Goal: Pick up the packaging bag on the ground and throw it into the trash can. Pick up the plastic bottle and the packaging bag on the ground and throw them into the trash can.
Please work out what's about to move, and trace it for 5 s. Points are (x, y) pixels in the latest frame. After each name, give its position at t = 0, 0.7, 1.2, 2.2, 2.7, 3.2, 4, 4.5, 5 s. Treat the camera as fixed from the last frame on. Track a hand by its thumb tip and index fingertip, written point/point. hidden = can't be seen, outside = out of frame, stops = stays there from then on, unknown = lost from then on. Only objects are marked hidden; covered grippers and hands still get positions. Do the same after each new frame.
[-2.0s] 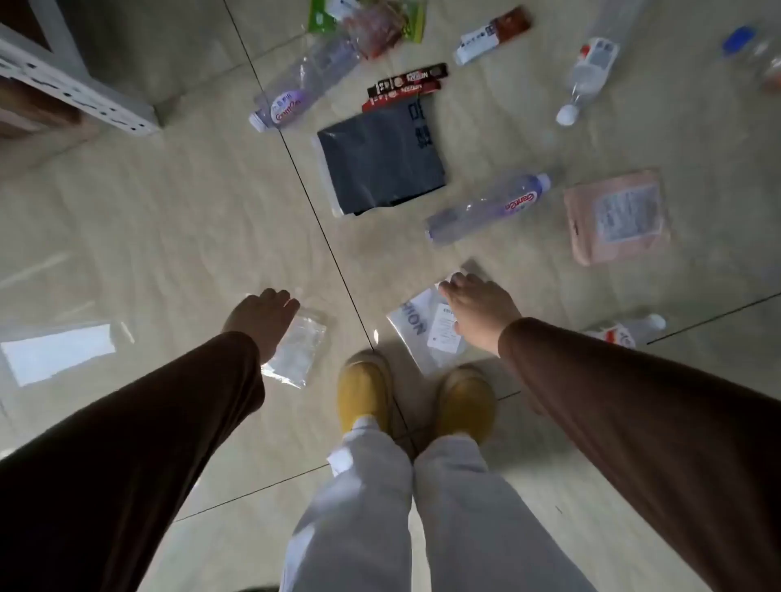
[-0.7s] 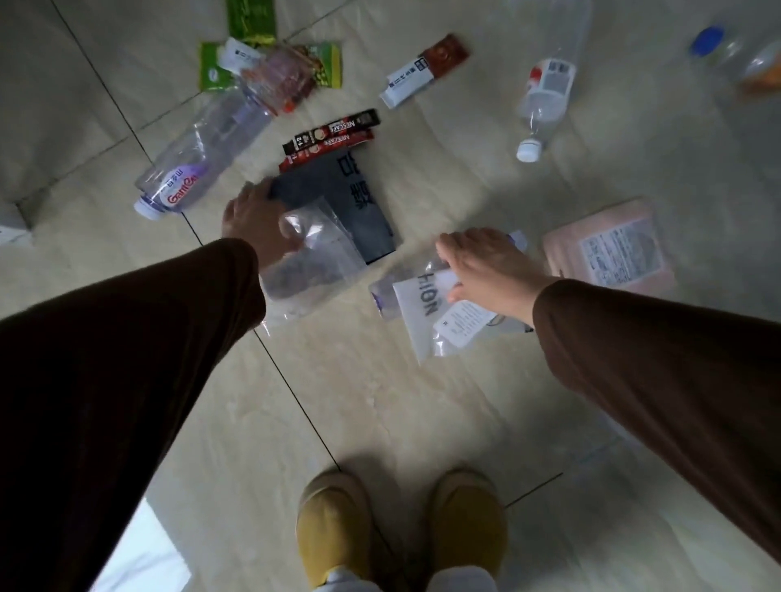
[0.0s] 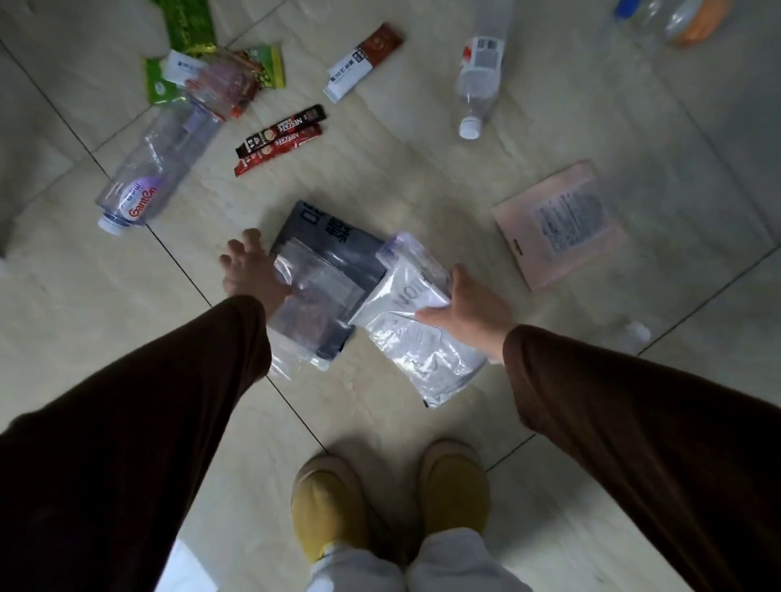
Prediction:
small clear plastic bag: (307, 305) (354, 458) outside outside hidden hidden hidden hidden hidden
white printed packaging bag: (417, 330) (591, 448) outside outside hidden hidden hidden hidden hidden
dark gray packaging bag: (327, 275) (340, 343) (648, 288) outside outside outside outside outside hidden
left hand: (305, 292)/(258, 247) (341, 402)/(345, 394) outside outside unknown
right hand: (415, 312)/(449, 290) (627, 429)/(659, 392) outside outside unknown

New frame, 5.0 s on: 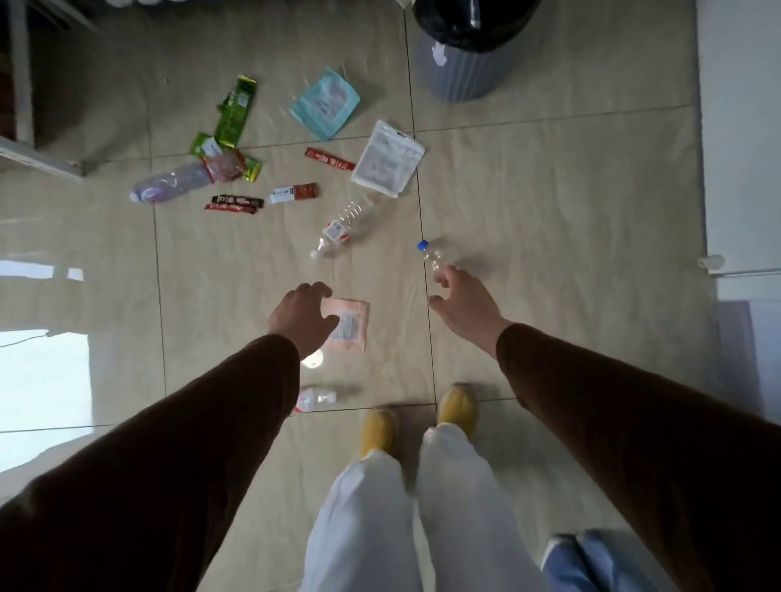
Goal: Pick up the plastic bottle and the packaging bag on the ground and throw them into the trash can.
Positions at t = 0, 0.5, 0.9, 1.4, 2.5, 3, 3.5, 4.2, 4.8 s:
pink pouch: (345, 325) (345, 325) (345, 325) (345, 325) (320, 291) (351, 250) (354, 264) (412, 157) outside
clear bottle with red label: (305, 399) (305, 399) (305, 399) (305, 399) (400, 300) (419, 259) (421, 260) (466, 172) (529, 43)
clear bottle with red label: (340, 228) (340, 228) (340, 228) (340, 228) (340, 228) (340, 228) (351, 224) (383, 119) outside
small bottle with blue cap: (433, 260) (433, 260) (433, 260) (433, 260) (433, 260) (433, 260) (433, 260) (492, 162) (563, 26)
left hand: (334, 315)/(328, 293) (200, 399)/(202, 371) (213, 398)/(219, 372) (312, 337)/(317, 307) (314, 265)/(311, 266) (344, 237)/(337, 235) (354, 243)/(340, 223) (400, 120)/(374, 111) outside
right hand: (433, 299)/(437, 279) (288, 387)/(302, 363) (274, 424)/(290, 406) (285, 409)/(292, 387) (384, 315)/(409, 305) (411, 275)/(433, 258) (409, 271)/(431, 260) (455, 159)/(478, 160) (529, 11)/(543, 25)

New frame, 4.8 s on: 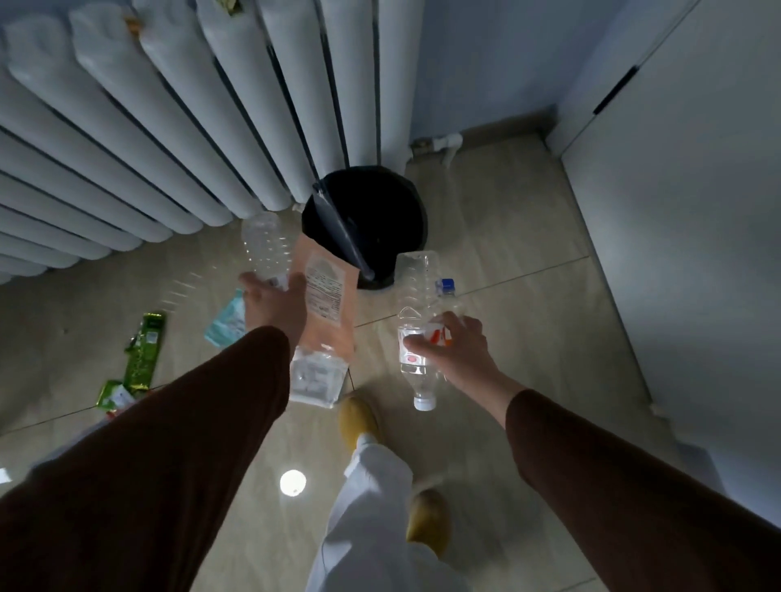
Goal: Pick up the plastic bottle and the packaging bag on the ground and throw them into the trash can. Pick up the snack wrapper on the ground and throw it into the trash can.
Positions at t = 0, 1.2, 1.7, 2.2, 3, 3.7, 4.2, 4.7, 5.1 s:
clear bottle with red label: (419, 327) (363, 238) stops
clear bottle with red label: (270, 262) (353, 264) stops
small bottle with blue cap: (447, 315) (392, 217) (393, 229) stops
purple-tinted plastic bottle: (81, 448) (81, 448) (81, 448) (81, 448) (81, 448) (81, 448) (81, 448) (81, 432) (130, 422)
black and red coffee stick wrappers: (151, 454) (151, 454) (151, 454) (151, 454) (151, 454) (151, 454) (151, 454) (163, 450) (198, 441)
left hand: (298, 274)/(267, 275) (321, 254)/(313, 253) (301, 283)/(292, 276) (145, 489)/(146, 462) outside (10, 490)/(13, 461) (97, 459)/(94, 427) (82, 453)/(84, 415) (131, 440)/(148, 405)
right hand: (407, 342)/(427, 324) (347, 240)/(368, 205) (370, 271)/(371, 259) (226, 458)/(230, 433) (58, 587)/(76, 548) (84, 482)/(105, 463) (151, 456)/(155, 448) (158, 464)/(169, 452) (205, 446)/(213, 432)

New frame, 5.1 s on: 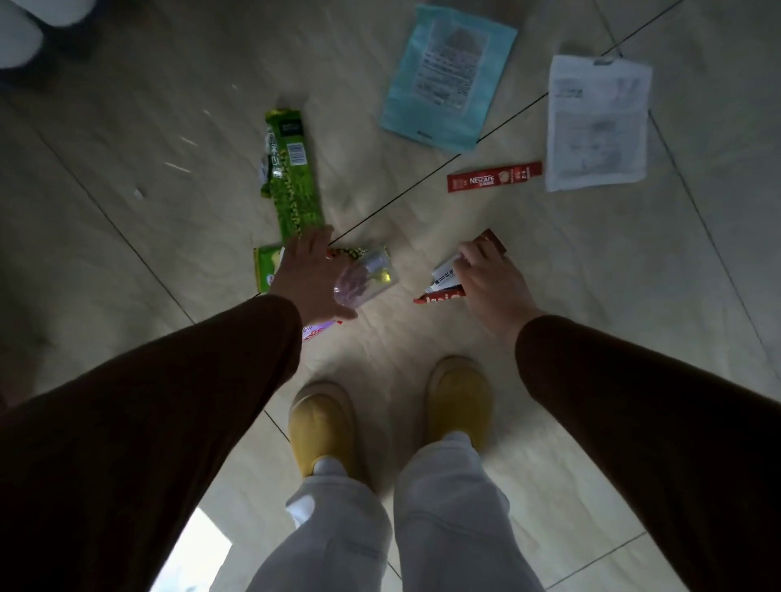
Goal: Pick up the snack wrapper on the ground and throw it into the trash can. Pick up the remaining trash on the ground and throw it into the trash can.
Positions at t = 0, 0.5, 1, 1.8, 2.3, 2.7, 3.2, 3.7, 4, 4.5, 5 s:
purple-tinted plastic bottle: (336, 293) (339, 272) (362, 258) (756, 166) outside outside outside outside stops
black and red coffee stick wrappers: (447, 290) (469, 231) (471, 216) outside outside outside outside outside stops
brown and white sachet: (467, 260) hidden hidden outside outside outside outside outside outside hidden hidden
red coffee stick wrapper: (494, 177) (494, 177) (607, 178) outside hidden hidden outside hidden hidden hidden hidden
green snack wrapper: (320, 264) (315, 261) (326, 249) (549, 161) outside outside outside outside stops
left hand: (355, 316)/(344, 263) (358, 292)/(348, 246) (385, 281)/(370, 241) outside unknown
right hand: (469, 292)/(466, 270) (493, 235)/(494, 223) (482, 233)/(490, 225) outside outside outside outside outside outside outside (685, 97)/(684, 61)

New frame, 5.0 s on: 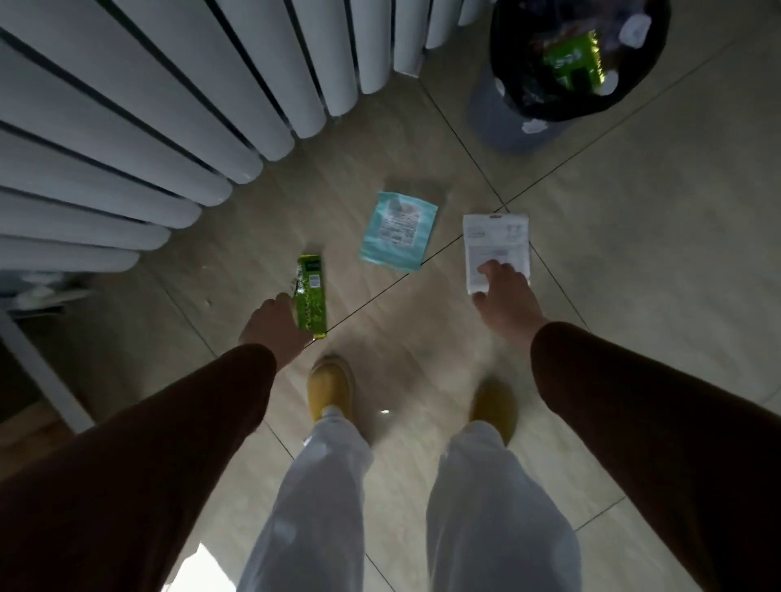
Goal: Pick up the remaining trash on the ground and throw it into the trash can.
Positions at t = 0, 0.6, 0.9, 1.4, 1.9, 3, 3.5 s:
green snack wrapper: (310, 295) (309, 299) (325, 284) (380, 239) (375, 246) outside (556, 61)
teal pouch: (399, 231) (399, 231) (399, 231) (394, 231) (397, 239) outside outside
white pouch with rabbit print: (497, 253) (495, 254) (459, 245) (446, 238) (466, 246) outside outside
left hand: (313, 333)/(289, 309) (324, 300)/(294, 288) (330, 278)/(325, 277) (388, 236)/(377, 226) (387, 242)/(383, 234) outside outside
right hand: (479, 292)/(483, 271) (491, 267)/(526, 258) (489, 270)/(490, 271) (454, 249)/(480, 234) (469, 257)/(471, 256) outside outside

